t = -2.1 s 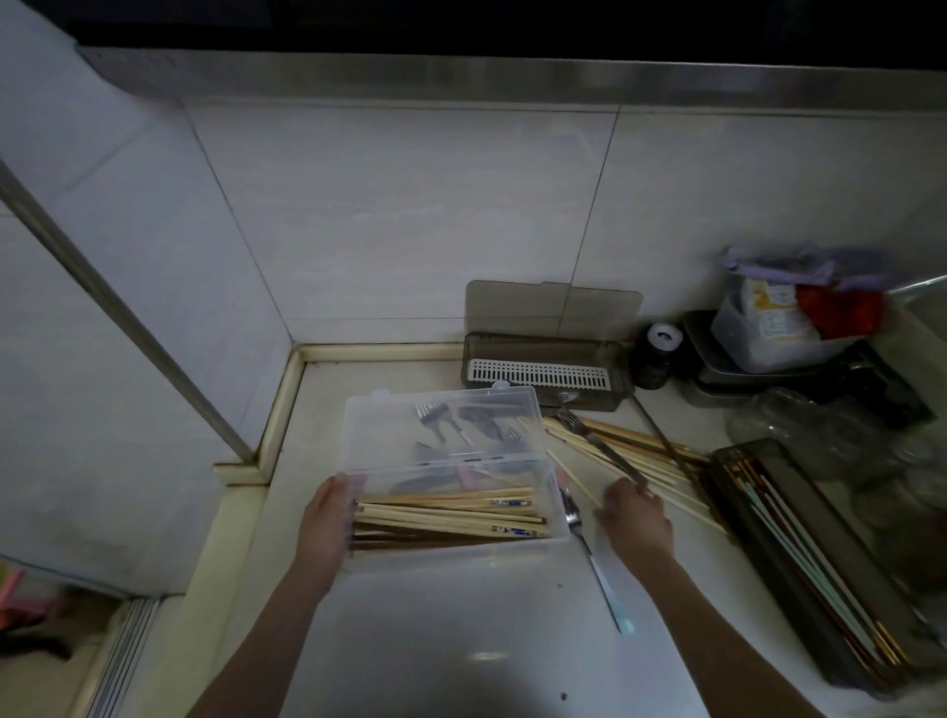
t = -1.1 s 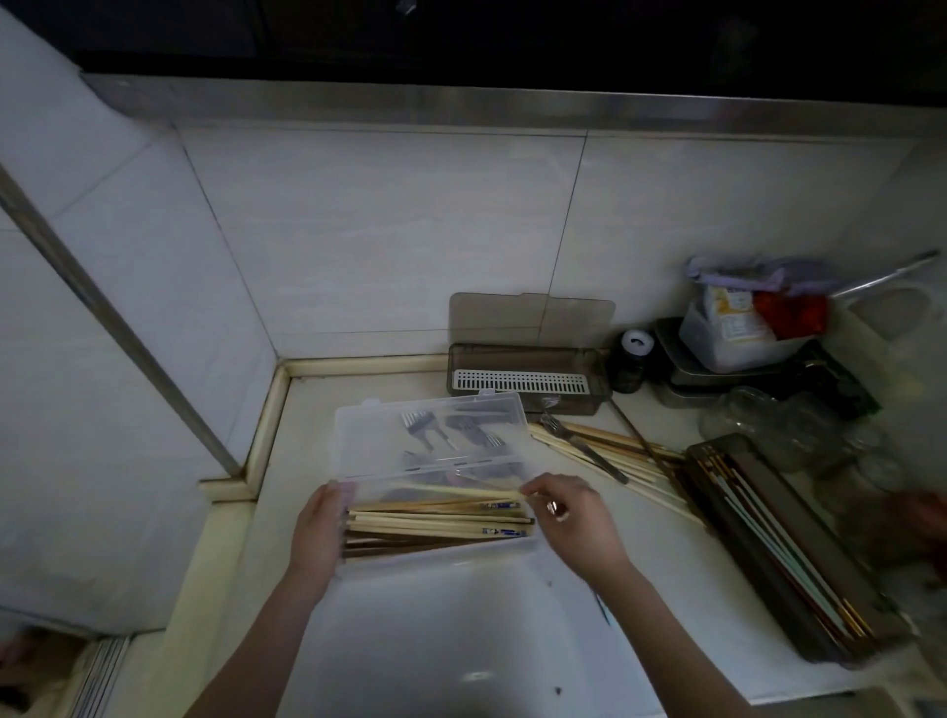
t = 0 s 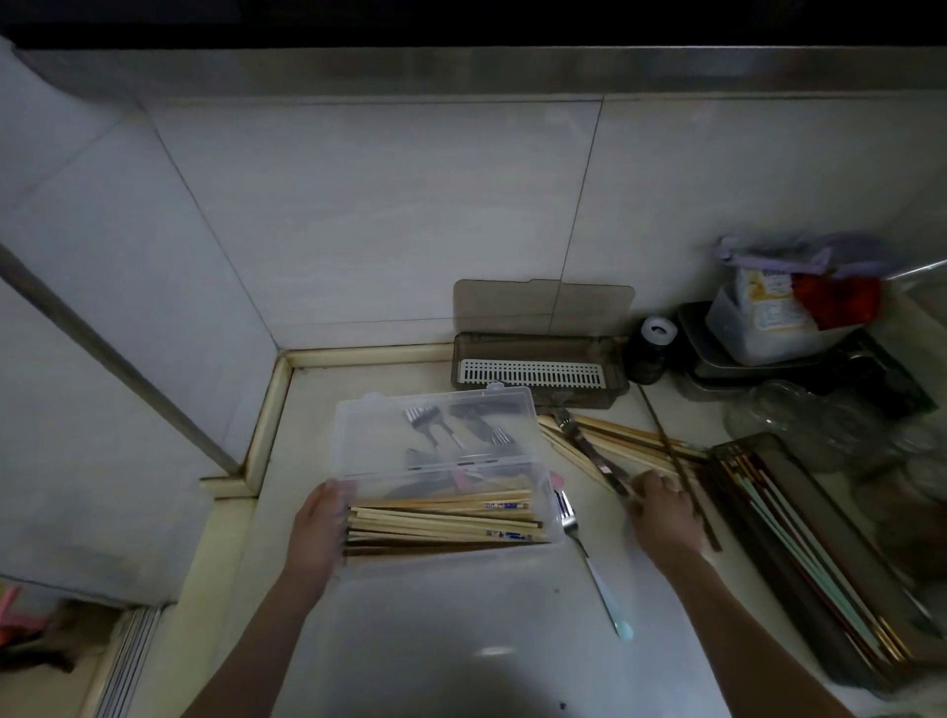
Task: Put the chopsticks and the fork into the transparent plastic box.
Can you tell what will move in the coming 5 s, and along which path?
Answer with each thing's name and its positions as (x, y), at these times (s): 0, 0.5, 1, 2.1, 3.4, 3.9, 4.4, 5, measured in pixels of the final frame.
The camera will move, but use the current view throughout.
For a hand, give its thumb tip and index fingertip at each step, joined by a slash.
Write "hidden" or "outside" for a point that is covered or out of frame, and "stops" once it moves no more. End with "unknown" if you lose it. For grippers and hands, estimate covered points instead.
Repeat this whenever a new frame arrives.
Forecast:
pale wooden chopstick: hidden (590, 482) (587, 486) (519, 456) hidden hidden hidden hidden
pale wooden chopstick: hidden hidden hidden hidden (590, 499) (522, 451) hidden hidden
pale wooden chopstick: hidden hidden hidden (670, 610) (670, 610) (670, 610) (670, 610) (616, 521)
right hand: (631, 498)/(637, 482) (619, 495)/(616, 496) (613, 504)/(608, 507) (590, 500)/(565, 475) (609, 518)/(617, 497) (581, 490)/(566, 474) (555, 480)/(551, 456) (617, 522)/(630, 513)

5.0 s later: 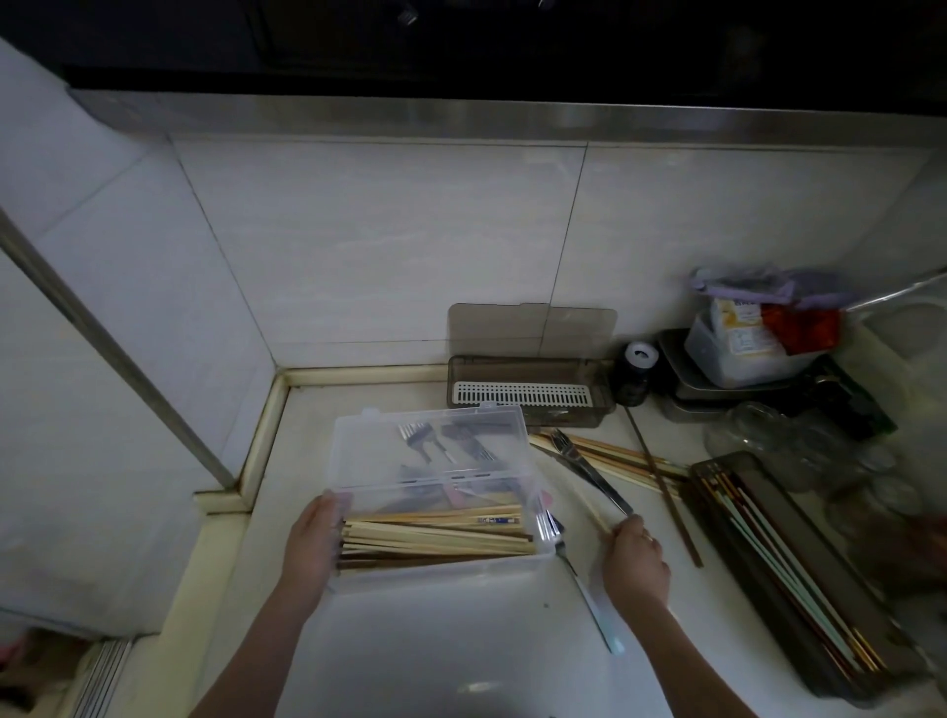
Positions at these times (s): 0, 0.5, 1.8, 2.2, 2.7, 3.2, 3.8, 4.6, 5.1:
pale wooden chopstick: (602, 526) (489, 514) hidden hidden hidden hidden hidden hidden hidden
dark brown chopstick: (661, 483) (661, 483) (643, 471) (542, 408) (424, 522) (441, 529) (441, 529) hidden hidden
pale wooden chopstick: hidden hidden (609, 487) (609, 487) (609, 487) (587, 476) (594, 491) (469, 481) hidden
right hand: (604, 537)/(616, 529) (521, 510)/(484, 483) (648, 512)/(647, 477) (562, 459)/(549, 437) (486, 522)/(455, 506) (611, 501)/(623, 463) (623, 515)/(613, 492) (532, 496)/(506, 472) (553, 494)/(532, 475)

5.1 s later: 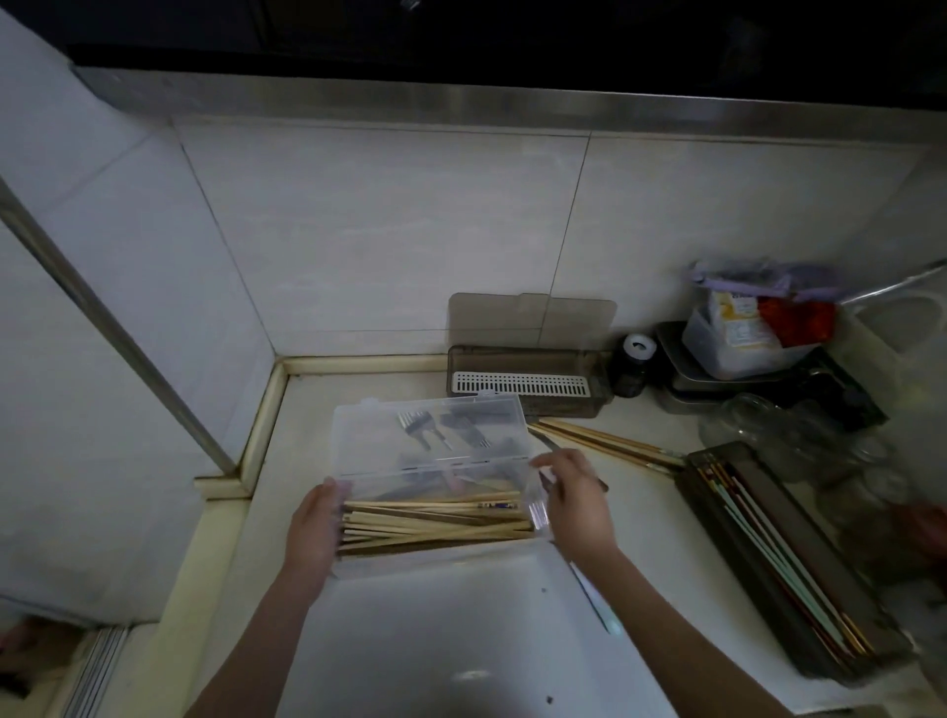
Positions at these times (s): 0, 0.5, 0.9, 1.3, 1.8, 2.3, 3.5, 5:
tan wooden chopstick with white tip: (610, 441) (611, 440) (608, 483) (612, 501) (616, 520) (488, 416) (444, 532) (444, 532)
dark brown chopstick: hidden hidden hidden hidden (592, 468) (592, 468) (588, 496) hidden
right hand: (552, 481)/(531, 462) (598, 455)/(609, 418) (580, 479)/(578, 465) (570, 494)/(566, 478) (582, 492)/(582, 488) (472, 410)/(450, 409) (594, 516)/(597, 494) (592, 521)/(598, 508)

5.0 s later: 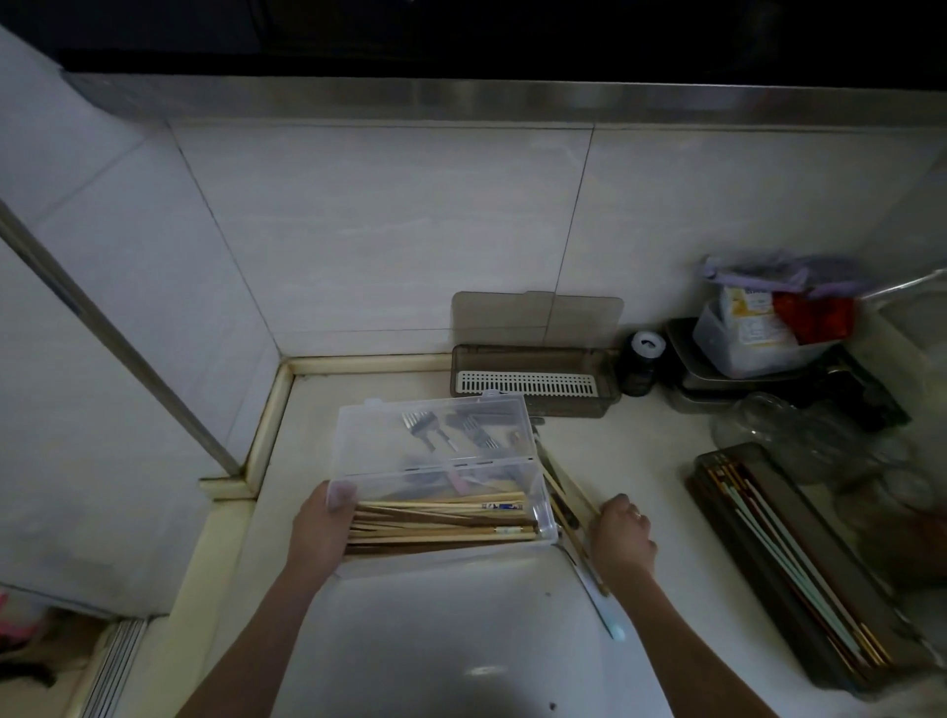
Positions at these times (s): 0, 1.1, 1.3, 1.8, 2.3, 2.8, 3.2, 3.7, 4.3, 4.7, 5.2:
pale wooden chopstick: (570, 511) (570, 511) (572, 518) (566, 413) (424, 536) hidden hidden hidden hidden hidden hidden
tan wooden chopstick: (577, 543) (577, 543) (577, 543) (577, 543) (577, 543) (566, 528) (587, 467) (445, 487) hidden hidden hidden
left hand: (353, 491)/(355, 499) (351, 487)/(356, 497) (361, 507)/(354, 497) (367, 517)/(346, 501) (333, 486)/(357, 497) stops
right hand: (598, 523)/(604, 510) (586, 492)/(589, 469) (589, 525)/(595, 520) (583, 474)/(567, 445) (487, 510)/(456, 470) (556, 524)/(563, 519) (608, 518)/(605, 500) (476, 509)/(453, 478) (437, 543)/(433, 532) (434, 531)/(439, 519) (438, 509)/(429, 507)

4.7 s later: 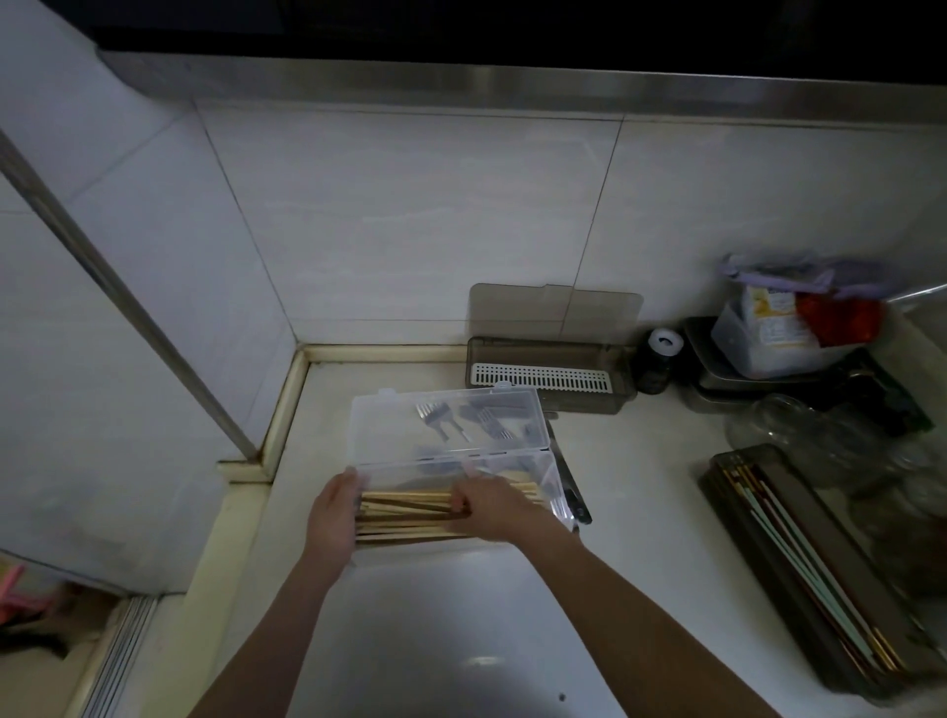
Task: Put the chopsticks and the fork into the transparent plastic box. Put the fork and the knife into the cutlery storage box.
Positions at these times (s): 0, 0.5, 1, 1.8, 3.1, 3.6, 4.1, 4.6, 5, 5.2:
clear plastic box with hinged lid: (454, 468) (459, 471) (455, 469) (479, 455) (747, 546) (758, 538) stops
smoky gray cutlery box with white drain rack: (547, 373) (547, 373) (547, 373) (547, 373) (547, 373) (547, 373) (549, 372) (545, 367) (476, 424) (433, 497)
left hand: (350, 468)/(373, 481) (353, 469)/(376, 483) (356, 469)/(376, 482) (375, 435)/(373, 466) (542, 423)/(538, 405) (523, 431)/(522, 382) (484, 429)/(483, 389) (452, 411)/(454, 413) (381, 382)/(390, 389) (369, 453)/(368, 466)
right hand: (448, 521)/(453, 509) (452, 500)/(443, 498) (485, 499)/(469, 499) (585, 503)/(586, 517) (802, 653)/(853, 669) (658, 466)/(650, 420) (593, 430)/(578, 385) (587, 383)/(577, 377) (534, 452)/(516, 433) (500, 515)/(479, 499)

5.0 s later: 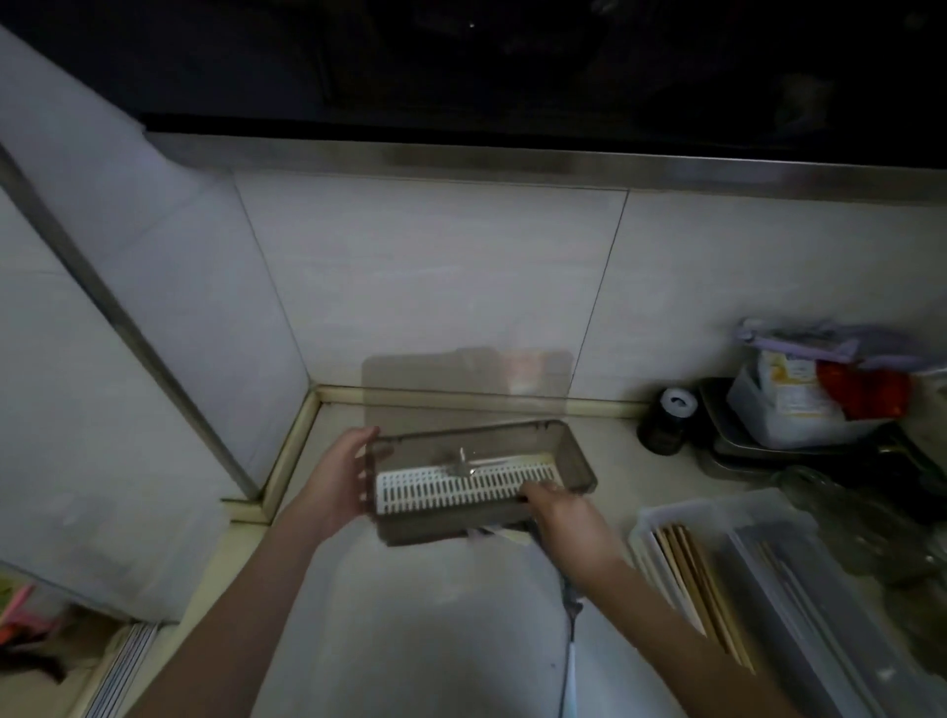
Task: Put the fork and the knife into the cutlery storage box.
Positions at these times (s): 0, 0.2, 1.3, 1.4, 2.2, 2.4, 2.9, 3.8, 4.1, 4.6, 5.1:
smoky gray cutlery box with white drain rack: (473, 480) (425, 554) (409, 618) (408, 615) (410, 620) (408, 620) (412, 618) (407, 621) (406, 621) (411, 616) (411, 611)
fork with mint green handle: (571, 651) (571, 651) (576, 634) (575, 633) (410, 609) (417, 613) stops
dark-handled steel fork: (541, 538) (541, 538) (541, 538) (541, 538) (541, 538) (540, 537) (535, 533) (449, 596) (434, 630) stops
left hand: (381, 431)/(390, 439) (364, 503)/(363, 516) (329, 544)/(338, 566) (331, 543)/(338, 563) (328, 550)/(333, 588) (329, 550)/(333, 585) (329, 550)/(334, 586) (328, 547)/(336, 580) (326, 548)/(335, 581) (327, 547)/(338, 585) (329, 542)/(340, 575)
right hand: (532, 513)/(514, 491) (492, 579)/(472, 560) (576, 628)/(582, 636) (578, 629)/(588, 624) (423, 597)/(402, 609) (542, 539)/(532, 532) (548, 567)/(570, 559) (510, 573)/(495, 586) (509, 565)/(494, 569) (569, 558)/(578, 547) (609, 543)/(603, 543)

